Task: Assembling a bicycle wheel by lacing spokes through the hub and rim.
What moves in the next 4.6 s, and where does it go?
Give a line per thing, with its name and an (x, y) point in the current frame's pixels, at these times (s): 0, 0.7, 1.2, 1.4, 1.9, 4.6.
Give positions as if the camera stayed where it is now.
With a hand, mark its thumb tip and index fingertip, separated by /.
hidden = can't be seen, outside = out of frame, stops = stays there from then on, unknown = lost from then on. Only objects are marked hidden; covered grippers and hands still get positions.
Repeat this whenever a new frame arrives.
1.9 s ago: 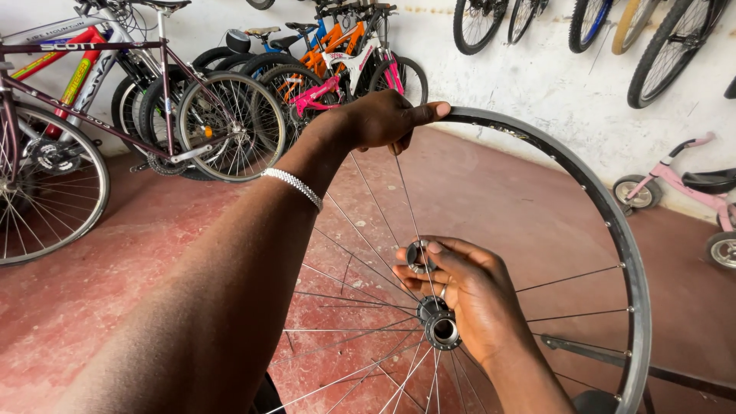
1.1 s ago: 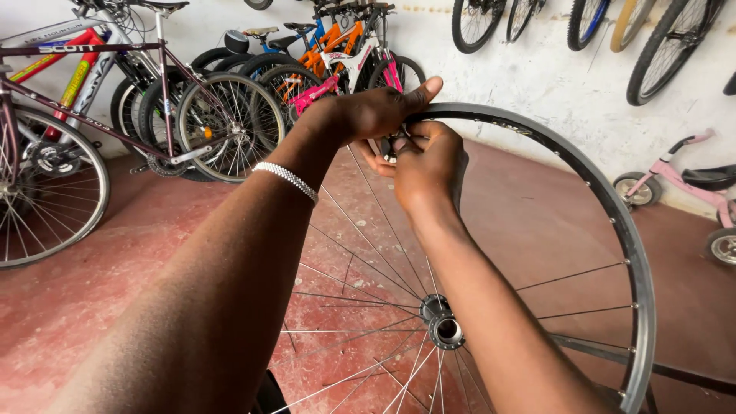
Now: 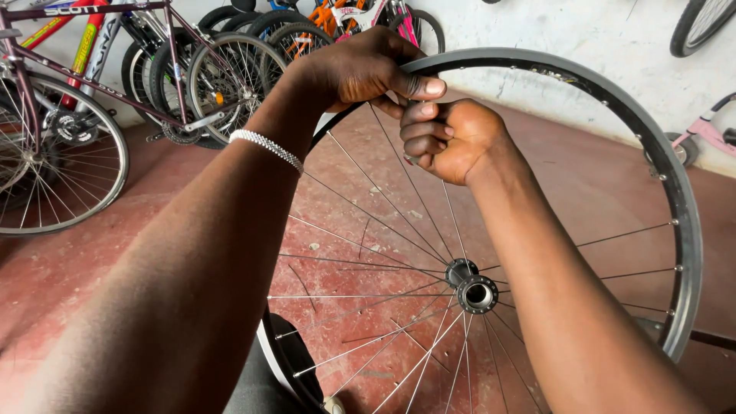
bicycle wheel with silver-black rim: (471, 286) (471, 286) (474, 285) (462, 292) (462, 303) hidden
round black spoke wrench: hidden hidden (427, 107) (438, 104) (478, 110) (477, 111)
thin metal spoke: (451, 207) (446, 208) (452, 207) (452, 209) (464, 225) (481, 217)
left hand: (444, 93)/(423, 87) (444, 91)/(431, 89) (440, 93)/(410, 78) (452, 90)/(440, 93) (497, 108)/(472, 94) unknown
right hand: (412, 109)/(404, 99) (414, 121)/(417, 111) (427, 110)/(418, 117) (446, 93)/(437, 118) (483, 118)/(464, 136) (487, 101)/(462, 125)

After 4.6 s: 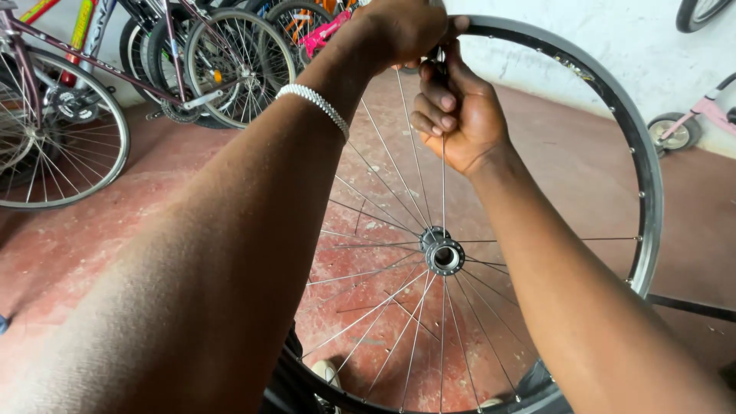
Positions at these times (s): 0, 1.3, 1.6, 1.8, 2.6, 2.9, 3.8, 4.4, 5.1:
right hand: (448, 48)/(425, 71) (448, 47)/(448, 63) (429, 58)/(450, 55) (441, 51)/(421, 63) (428, 47)/(460, 56) (452, 38)/(431, 66) (444, 68)/(453, 71) (449, 30)/(434, 61) (454, 43)/(434, 61)

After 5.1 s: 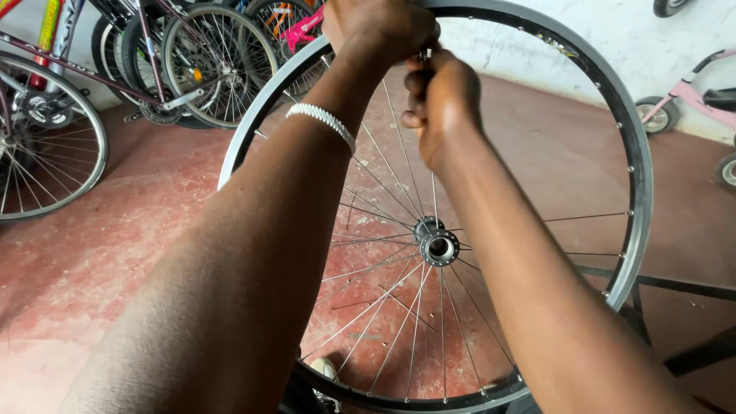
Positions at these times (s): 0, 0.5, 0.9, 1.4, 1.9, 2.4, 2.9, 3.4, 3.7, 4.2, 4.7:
round black spoke wrench: (424, 56) (425, 52) (426, 49) (426, 48) (426, 47) (425, 43) (424, 38) (437, 46) (428, 41) stops
thin metal spoke: (434, 178) (440, 208) (433, 152) (438, 210) (438, 147) (438, 155) (434, 146) (440, 149) (441, 172) (438, 150) (438, 172)
left hand: (430, 37)/(408, 40) (448, 30)/(418, 38) (454, 26)/(406, 26) (433, 43)/(409, 24) (451, 30)/(419, 33) (426, 28)/(412, 30) (445, 7)/(421, 39) (445, 28)/(422, 41) (449, 1)/(401, 18) outside/(398, 21) outside/(399, 20)
right hand: (431, 49)/(411, 68) (425, 41)/(429, 63) (427, 65)/(441, 60) (417, 53)/(427, 68) (426, 48)/(423, 52) (418, 42)/(430, 59) (423, 63)/(434, 57) (421, 58)/(438, 56) (442, 43)/(416, 66) (421, 43)/(420, 53) (441, 48)/(440, 46)

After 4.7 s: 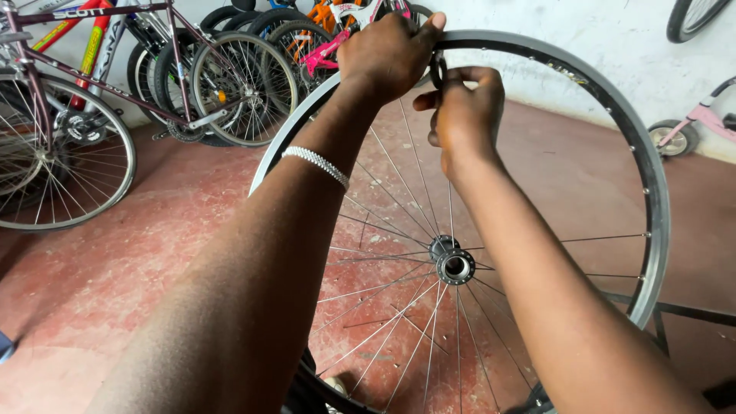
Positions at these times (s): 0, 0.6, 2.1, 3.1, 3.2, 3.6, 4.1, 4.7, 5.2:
thin metal spoke: (450, 190) (447, 170) (443, 167) stops
left hand: (445, 15)/(414, 49) (437, 14)/(408, 51) (425, 17)/(403, 56) (421, 26)/(399, 62) stops
right hand: (453, 75)/(452, 73) (437, 71)/(434, 73) (430, 69)/(438, 72) (431, 77)/(436, 77) (431, 74)/(434, 72) (426, 65)/(432, 70) (429, 61)/(432, 70) (429, 72)/(428, 71) (425, 69)/(427, 69)

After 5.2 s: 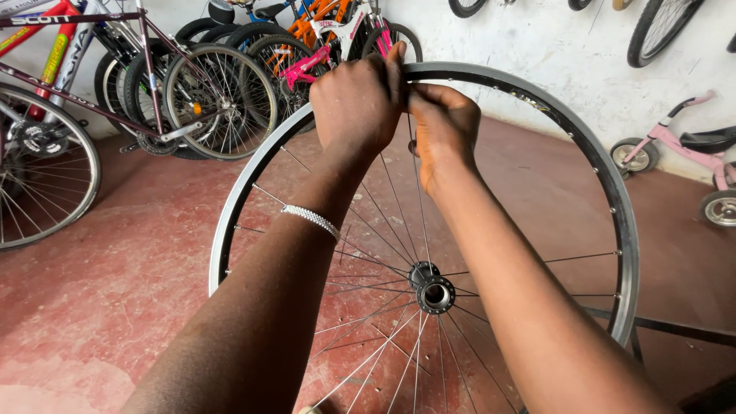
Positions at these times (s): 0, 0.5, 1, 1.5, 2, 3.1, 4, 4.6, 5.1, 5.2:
bicycle wheel with silver-black rim: (432, 289) (431, 288) (432, 290) (433, 288) (434, 289) (436, 293) (433, 284) (435, 275) (426, 267) (426, 269)
thin metal spoke: (419, 190) (417, 188) (419, 198) (418, 194) (418, 193) (413, 233) (419, 246) (425, 259) (436, 268) (470, 288)
left hand: (399, 47)/(379, 86) (400, 45)/(378, 85) (397, 47)/(376, 84) (397, 47)/(375, 84) (397, 50)/(375, 75) (415, 73)/(394, 63) (404, 120)/(390, 66) (430, 283)/(464, 277) (452, 289)/(463, 285) (479, 312)/(496, 301)
right hand: (404, 90)/(406, 91) (399, 88)/(402, 95) (408, 88)/(408, 93) (398, 94)/(404, 91) (403, 85)/(409, 100) (403, 145)/(407, 150) (419, 247)/(424, 253) (412, 264)/(419, 271) (438, 294)/(443, 299) (438, 299)/(442, 304)

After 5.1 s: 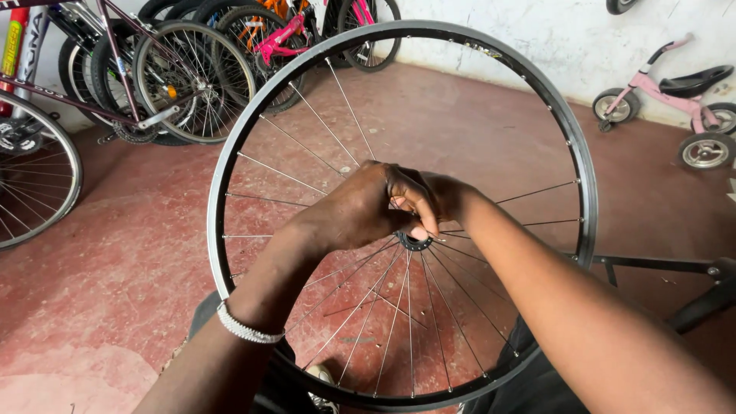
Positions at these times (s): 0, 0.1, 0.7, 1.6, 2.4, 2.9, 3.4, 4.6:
bicycle wheel with silver-black rim: (413, 231) (413, 233) (411, 230) (409, 246) stops
thin metal spoke: (414, 224) (442, 237) (482, 134) hidden hidden hidden hidden hidden
left hand: (430, 243)/(439, 237) (452, 258)/(466, 246) (487, 139)/(501, 130) (361, 55)/(335, 49) (370, 59)/(359, 48) (317, 42)/(355, 42) (351, 35)/(365, 35) (350, 18)/(341, 71)
right hand: (426, 255)/(431, 260) (426, 260)/(431, 265) (396, 235)/(400, 241) (392, 227)/(398, 236) (383, 224)/(401, 232) (378, 225)/(399, 233) stops

